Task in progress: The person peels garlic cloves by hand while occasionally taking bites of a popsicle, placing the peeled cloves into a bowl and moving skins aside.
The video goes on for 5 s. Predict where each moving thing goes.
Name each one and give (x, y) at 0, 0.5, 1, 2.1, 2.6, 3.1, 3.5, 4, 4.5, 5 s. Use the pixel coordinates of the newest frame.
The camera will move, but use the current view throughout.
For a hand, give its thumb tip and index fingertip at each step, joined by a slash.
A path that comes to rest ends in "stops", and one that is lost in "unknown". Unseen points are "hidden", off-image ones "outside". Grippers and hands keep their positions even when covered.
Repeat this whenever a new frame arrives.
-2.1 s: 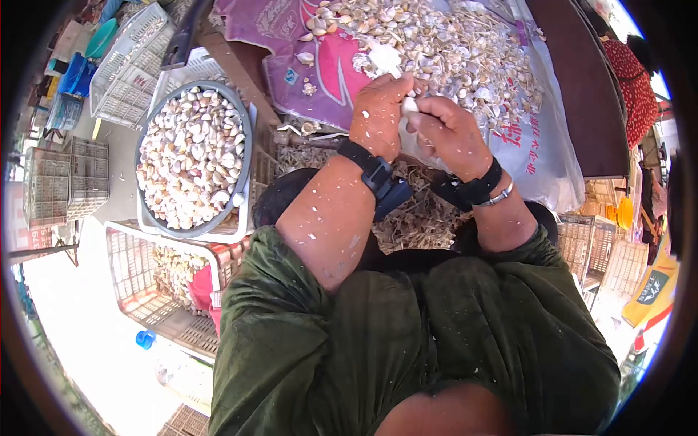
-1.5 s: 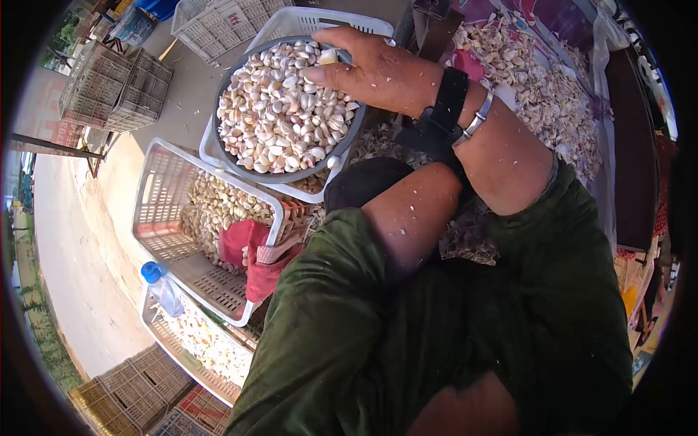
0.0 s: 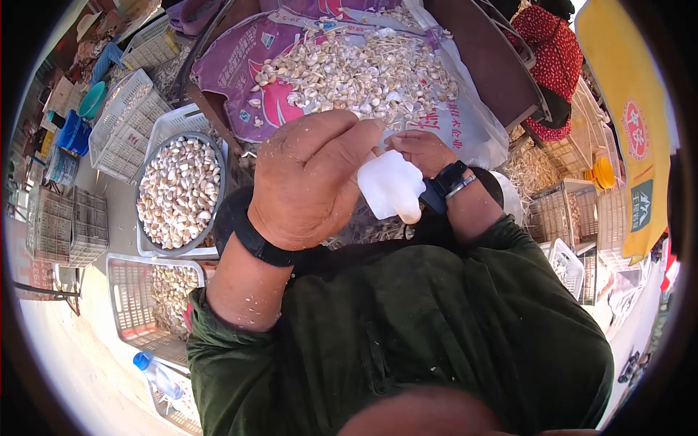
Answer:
white popsicle on a wooden stick: (390, 186) (602, 395) (592, 384) (293, 93) (297, 86) (304, 89) (306, 87) (306, 89) (308, 86) (314, 83)
left hand: (365, 164)/(379, 125) (587, 325)/(617, 330) (564, 311)/(597, 302) (308, 104)/(310, 103) (308, 98)/(312, 106) (314, 101)/(318, 109) (314, 100)/(317, 110) (314, 103)/(317, 114) (315, 98)/(320, 104) (323, 97)/(326, 107)
right hand: (398, 139)/(389, 142) (412, 164)/(408, 166) (406, 165)/(402, 169) (390, 115)/(402, 101) (399, 98)/(403, 97) (425, 92)/(423, 81) (388, 101)/(388, 96) (414, 93)/(412, 90) (383, 80)/(381, 76) (377, 73)/(377, 76)

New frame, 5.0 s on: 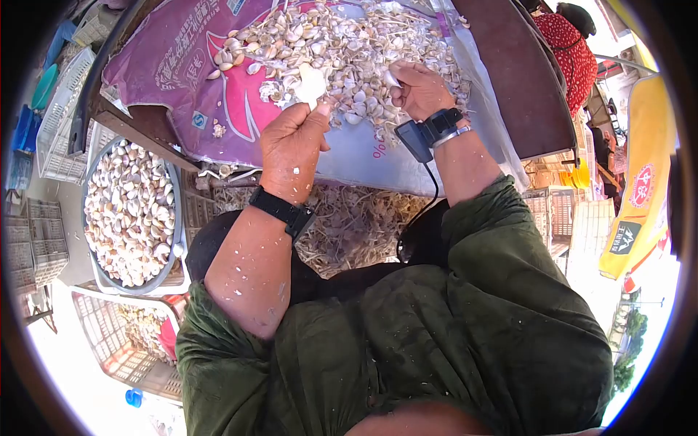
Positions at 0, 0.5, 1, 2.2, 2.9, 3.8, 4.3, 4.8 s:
white popsicle on a wooden stick: (311, 85) (282, 86) (286, 98) (296, 80) (296, 94) (79, 237) (52, 234) (114, 236)
garlic clove: (390, 78) (314, 128) hidden (315, 148) (314, 164) (159, 299) hidden hidden
left hand: (324, 110)/(328, 125) (304, 107)/(300, 133) (306, 119)/(309, 139) (311, 98)/(317, 113) (308, 112)/(316, 127) (109, 250)/(131, 253) (66, 232)/(73, 229) (150, 265)/(174, 261)
right hand: (393, 69)/(390, 71) (317, 124)/(318, 122) (317, 152)/(331, 152) (397, 105)/(395, 106) (414, 94)/(410, 93) (405, 121)/(402, 109) (404, 123)/(402, 110) (414, 128)/(409, 124)

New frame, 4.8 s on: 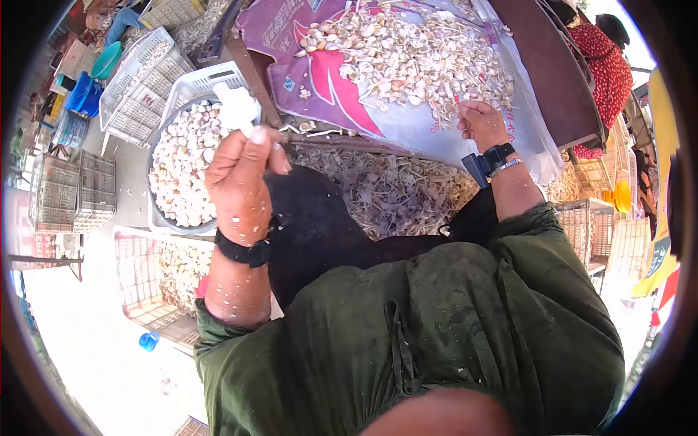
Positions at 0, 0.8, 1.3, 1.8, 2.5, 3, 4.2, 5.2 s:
white popsicle on a wooden stick: (237, 107) (372, 110) (371, 100) (434, 378) hidden hidden (437, 71) (344, 56)
garlic clove: hidden hidden hidden (425, 107) (428, 138) (427, 143) (432, 139) (425, 108)
left hand: (259, 134)/(277, 139) (380, 136)/(390, 140) (378, 126)/(390, 129) (510, 345)/(530, 269) unknown
right hand: (463, 109)/(460, 107) (455, 101)/(449, 97) (417, 105)/(416, 102) (428, 115)/(422, 102) (429, 142)/(424, 132) (431, 144)/(425, 135) (433, 151)/(426, 137) (431, 110)/(424, 105)

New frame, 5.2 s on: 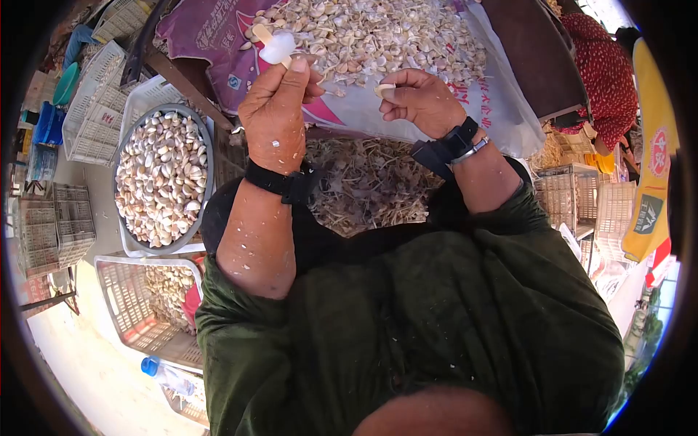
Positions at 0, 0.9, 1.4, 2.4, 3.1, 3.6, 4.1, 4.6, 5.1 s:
white popsicle on a wooden stick: (277, 47) (227, 54) (232, 57) (227, 63) (240, 60) (241, 64) (233, 68) (241, 66) (253, 67)
left hand: (300, 63)/(312, 62) (246, 65)/(258, 63) (248, 67)/(261, 71) (244, 74)/(257, 78) (255, 75)/(265, 74) (255, 77)/(269, 82) (247, 83)/(261, 85) (255, 81)/(267, 82) (265, 83)/(275, 84)
right hand: (392, 92)/(384, 86) (350, 54)/(345, 48) (309, 59)/(300, 50) (345, 120)/(333, 116) (314, 42)/(312, 40) (363, 24)/(370, 20) (333, 30)/(332, 28) (330, 39)/(328, 35) (337, 47)/(333, 45)

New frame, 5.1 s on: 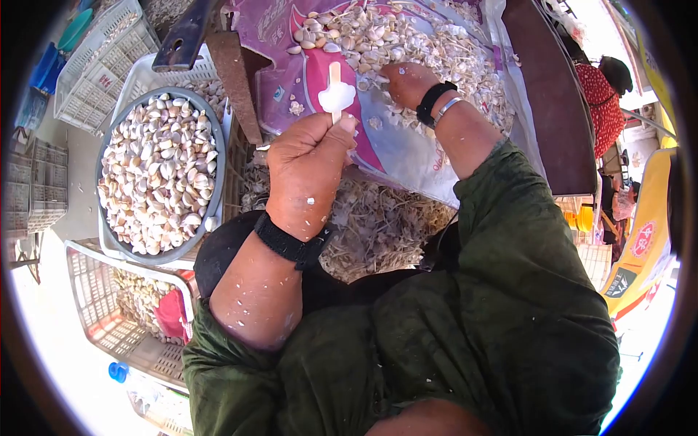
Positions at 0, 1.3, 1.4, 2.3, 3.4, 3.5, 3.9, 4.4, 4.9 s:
white popsicle on a wooden stick: (336, 96) (447, 233) (491, 334) hidden outside (518, 375) (455, 252) outside hidden
garlic clove: hidden (393, 94) (402, 102) (426, 135) (428, 142) (429, 141) (419, 154) (419, 167) (408, 172)
left hand: (349, 125)/(356, 127) (424, 202)/(449, 174) (459, 285)/(500, 257) (517, 412)/(529, 415) (495, 384)/(531, 384) (504, 325)/(534, 308) (494, 272)/(503, 237) outside outside
right hand: (393, 84)/(388, 80) (406, 97)/(396, 87) (416, 106)/(404, 94) (435, 141)/(423, 123) (434, 148)/(425, 130) (436, 151)/(426, 132) (426, 155)/(417, 142) (425, 169)/(413, 156) (414, 175)/(402, 161)

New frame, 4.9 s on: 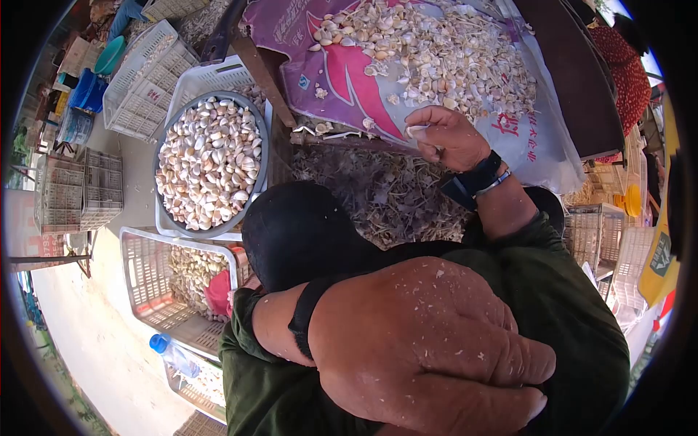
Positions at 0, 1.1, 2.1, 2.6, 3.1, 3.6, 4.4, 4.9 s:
garlic clove: hidden hidden hidden (482, 126) (437, 134) (425, 153) (411, 165) (417, 163)
garlic clove: (416, 131) (417, 134) (425, 131) (469, 107) (436, 108) (454, 125) (433, 136) (443, 129)
left hand: (475, 412)/(518, 388) (503, 375)/(518, 362) (513, 378)/(533, 342) (440, 136)/(442, 134) (413, 103)/(440, 115) (442, 124)/(445, 140) (422, 144)/(430, 152) (428, 144)/(436, 149)
right hand: (420, 132)/(410, 123) (419, 135)/(410, 128) (426, 133)/(419, 129) (483, 97)/(466, 95) (433, 116)/(430, 104) (455, 132)/(450, 127) (439, 139)/(433, 140) (452, 123)/(443, 121)

